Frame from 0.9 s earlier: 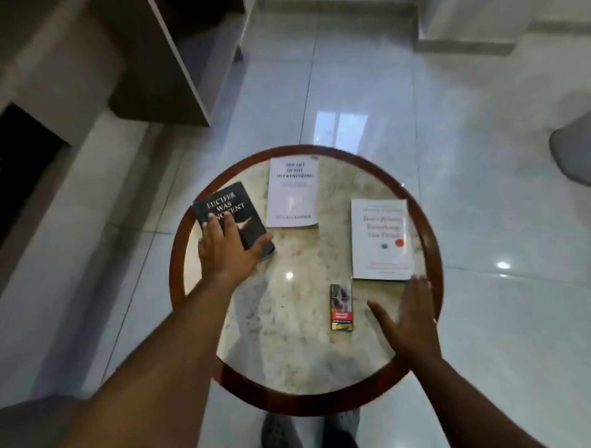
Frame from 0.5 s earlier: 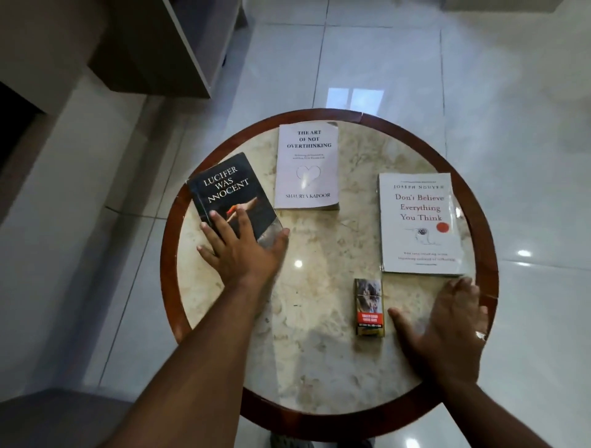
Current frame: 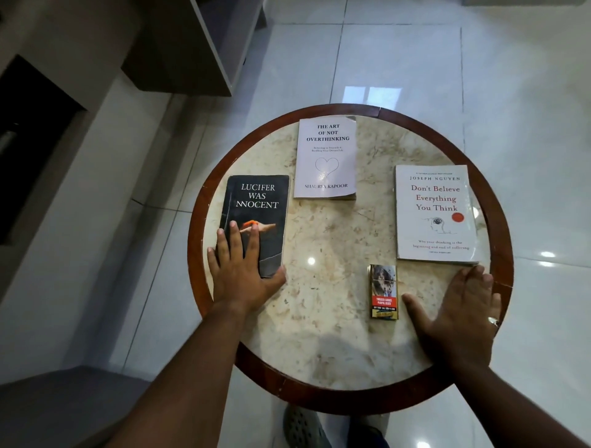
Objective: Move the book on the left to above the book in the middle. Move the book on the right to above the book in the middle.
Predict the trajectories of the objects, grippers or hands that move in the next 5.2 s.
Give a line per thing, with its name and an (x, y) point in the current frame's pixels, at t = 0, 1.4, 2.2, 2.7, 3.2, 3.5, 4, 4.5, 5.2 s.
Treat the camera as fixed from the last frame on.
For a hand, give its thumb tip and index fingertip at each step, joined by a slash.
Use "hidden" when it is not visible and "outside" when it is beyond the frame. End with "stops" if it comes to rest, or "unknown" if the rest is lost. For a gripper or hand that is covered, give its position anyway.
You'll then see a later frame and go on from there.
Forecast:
black book 'Lucifer Was Innocent': (253, 225) (300, 223) stops
pale lilac book 'The Art of Not Overthinking': (326, 157) (331, 154) (255, 222) (253, 226) (259, 227) (259, 227) (259, 227) (259, 227) hidden
white book 'Don't Believe Everything You Think': (436, 212) (436, 212) (436, 212) (436, 212) (436, 212) (381, 197) (350, 191) (241, 238) (252, 226)
left hand: (283, 263)/(251, 223) (361, 187)/(312, 127) (289, 248)/(227, 223) (293, 249)/(230, 223) (489, 227)/(433, 182) (424, 225)/(383, 174) (384, 212)/(335, 152) (263, 236)/(208, 209) (263, 208)/(220, 221)
right hand: (409, 298)/(468, 269) (415, 293)/(469, 270) (415, 293)/(470, 268) (414, 293)/(471, 270) (420, 295)/(462, 273) (411, 295)/(464, 273) (411, 294)/(460, 270) (408, 294)/(442, 254) (419, 280)/(444, 254)

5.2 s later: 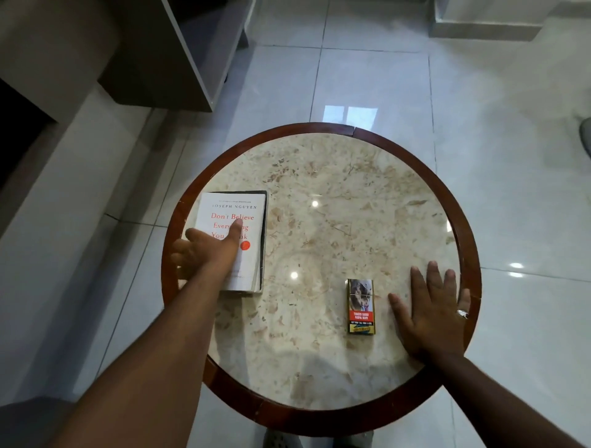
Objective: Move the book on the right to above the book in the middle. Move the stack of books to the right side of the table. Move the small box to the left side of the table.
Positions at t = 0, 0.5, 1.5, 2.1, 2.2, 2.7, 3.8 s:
black book 'Lucifer Was Innocent': (264, 236) (261, 193) (308, 136) (387, 160) stops
white book 'Don't Believe Everything You Think': (230, 241) (248, 244) (312, 205) (392, 211) stops
small cigarette box: (360, 307) (360, 307) (360, 307) (360, 307) (360, 307) (360, 307) (233, 243)
left hand: (240, 223)/(196, 237) (231, 211)/(221, 234) (269, 171)/(288, 181) (360, 207)/(356, 211) (359, 205)/(351, 213) (374, 268)/(337, 249) (241, 270)/(227, 215)
right hand: (394, 293)/(417, 267) (259, 214)/(274, 231) (343, 169)/(334, 181) (424, 171)/(405, 199) (423, 170)/(406, 199) (441, 250)/(435, 250) (317, 331)/(352, 282)

